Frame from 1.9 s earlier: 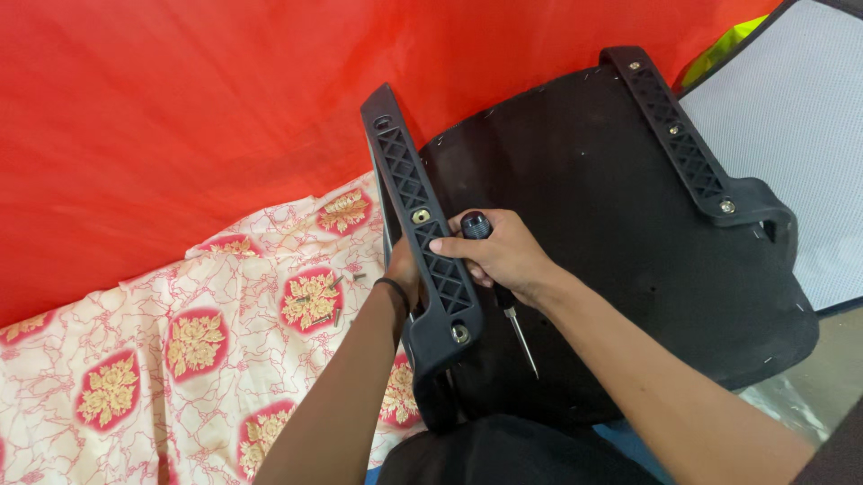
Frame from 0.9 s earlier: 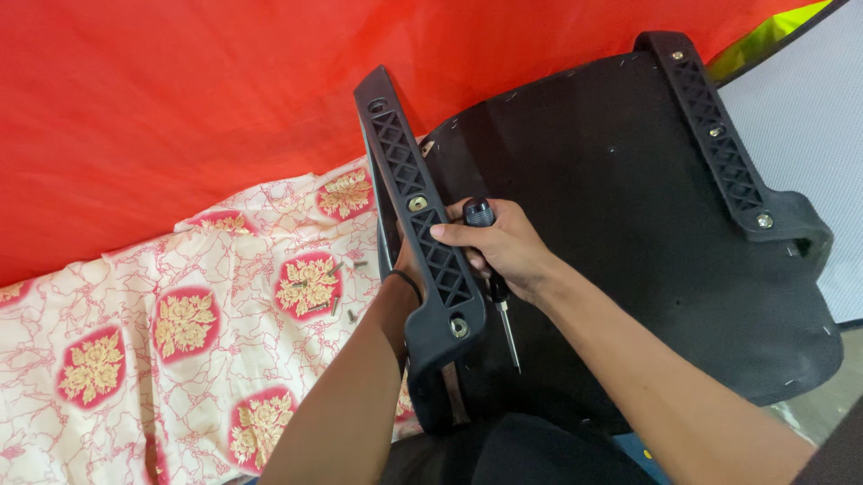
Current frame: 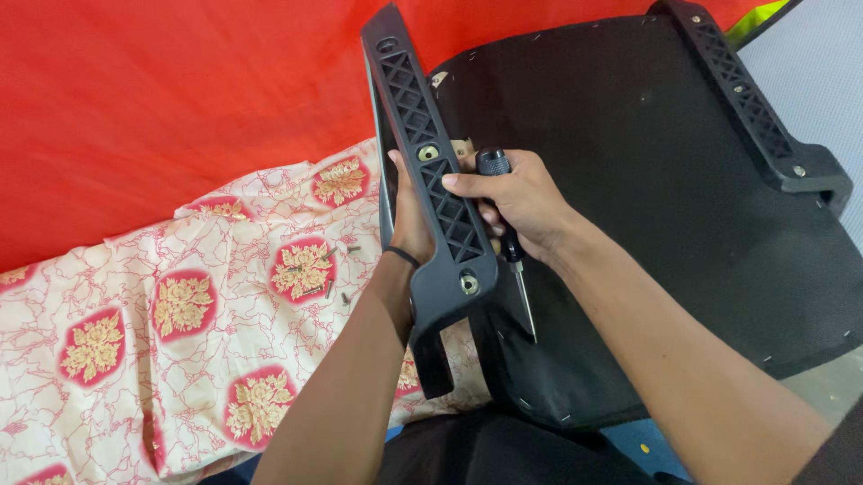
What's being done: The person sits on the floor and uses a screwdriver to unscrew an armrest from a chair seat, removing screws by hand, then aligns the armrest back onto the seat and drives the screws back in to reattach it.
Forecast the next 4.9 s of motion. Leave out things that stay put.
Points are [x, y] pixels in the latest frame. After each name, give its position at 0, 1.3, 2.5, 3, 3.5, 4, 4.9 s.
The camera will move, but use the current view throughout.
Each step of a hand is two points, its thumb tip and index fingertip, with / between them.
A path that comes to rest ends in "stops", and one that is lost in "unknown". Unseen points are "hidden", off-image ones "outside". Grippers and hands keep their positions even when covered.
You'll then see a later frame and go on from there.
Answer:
black plastic lattice armrest: [434, 191] [459, 195] [457, 193] [465, 191] [451, 193] stops
black-handled screwdriver: [510, 244] [539, 230] [583, 259] [593, 269] stops
left hand: [389, 147]/[465, 158] [447, 169]/[484, 182] [474, 183]/[469, 193] [481, 183]/[469, 191] [458, 178]/[445, 205] [465, 181]/[445, 205] [462, 178]/[461, 190]
right hand: [453, 182]/[454, 183] [476, 171]/[484, 173] [502, 218]/[509, 204] [517, 216]/[517, 201] [499, 221]/[518, 213] [519, 217]/[518, 210] [505, 229]/[512, 223]

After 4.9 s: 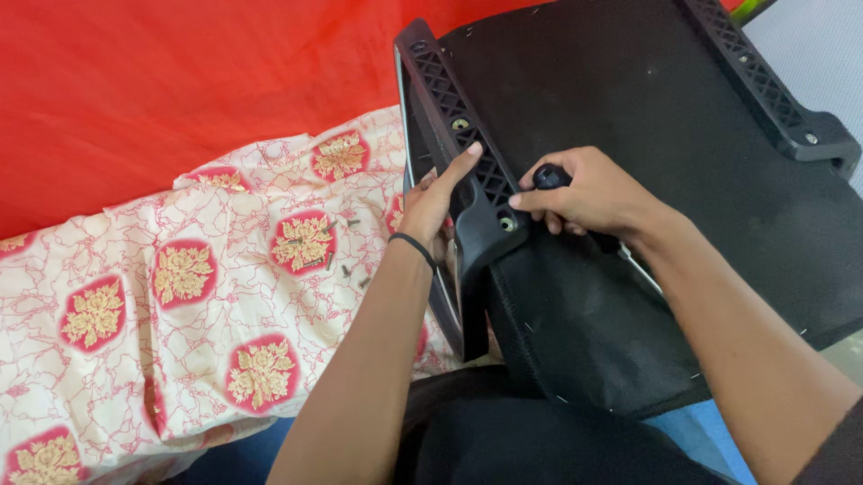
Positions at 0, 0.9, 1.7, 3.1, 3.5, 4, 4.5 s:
black-handled screwdriver: [605, 242] [510, 142] [514, 147] [582, 211] [593, 223] [597, 230] [596, 231]
left hand: [473, 153]/[471, 168] [465, 166]/[471, 175] [479, 222]/[461, 181] [459, 224]/[465, 189] [482, 226]/[461, 193] [486, 225]/[458, 200] [482, 223]/[462, 201]
right hand: [516, 203]/[522, 198] [471, 175]/[509, 147] [477, 183]/[515, 155] [486, 161]/[503, 176] [506, 189]/[515, 180] stops

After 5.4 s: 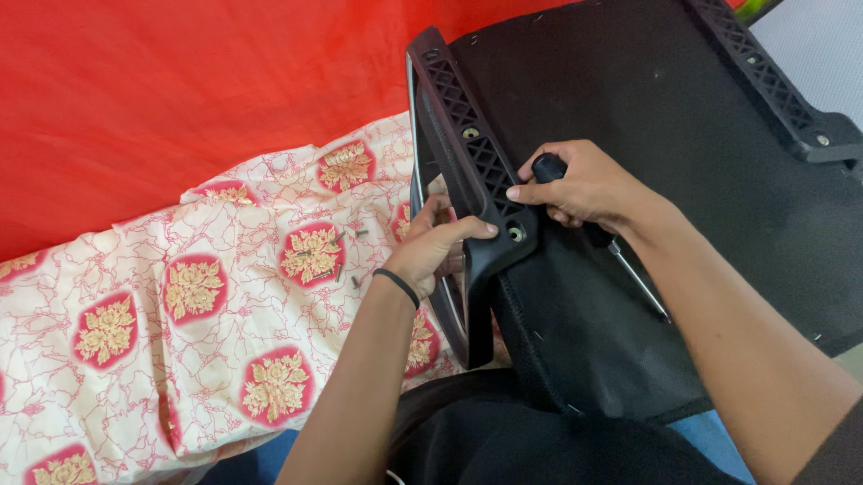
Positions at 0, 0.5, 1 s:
left hand: [488, 230]/[464, 204] [496, 225]/[470, 196] [508, 218]/[468, 185]

